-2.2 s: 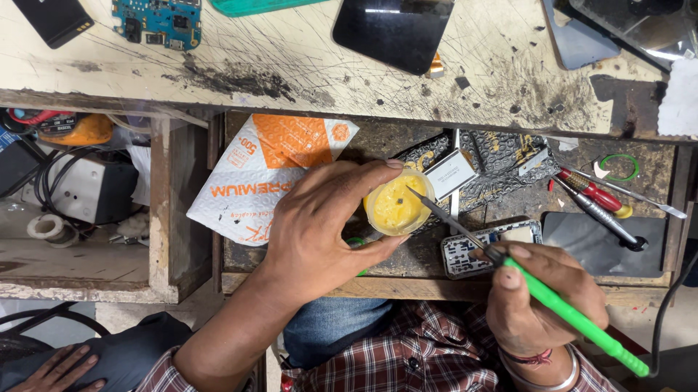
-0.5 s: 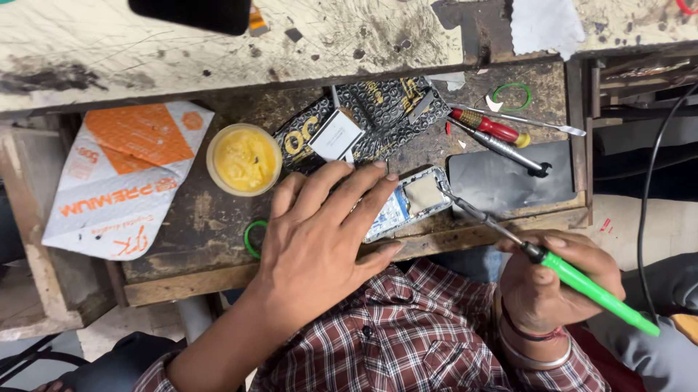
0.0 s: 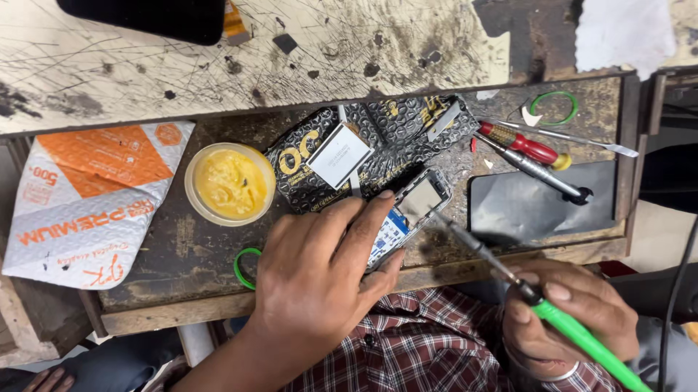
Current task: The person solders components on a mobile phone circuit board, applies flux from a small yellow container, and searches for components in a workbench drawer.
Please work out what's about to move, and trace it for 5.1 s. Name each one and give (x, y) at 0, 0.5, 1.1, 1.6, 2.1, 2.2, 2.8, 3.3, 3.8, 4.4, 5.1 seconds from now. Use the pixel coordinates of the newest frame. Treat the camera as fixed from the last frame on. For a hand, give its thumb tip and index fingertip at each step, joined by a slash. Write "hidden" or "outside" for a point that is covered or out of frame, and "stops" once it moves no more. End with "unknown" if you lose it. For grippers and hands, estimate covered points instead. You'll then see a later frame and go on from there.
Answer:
green-handled soldering iron: (543, 307) (512, 316) (502, 311) (495, 308) (492, 307) stops
right hand: (561, 303)/(529, 283) (483, 308)/(515, 289) (476, 304)/(509, 289) (468, 305)/(502, 291) (468, 303)/(499, 286) stops

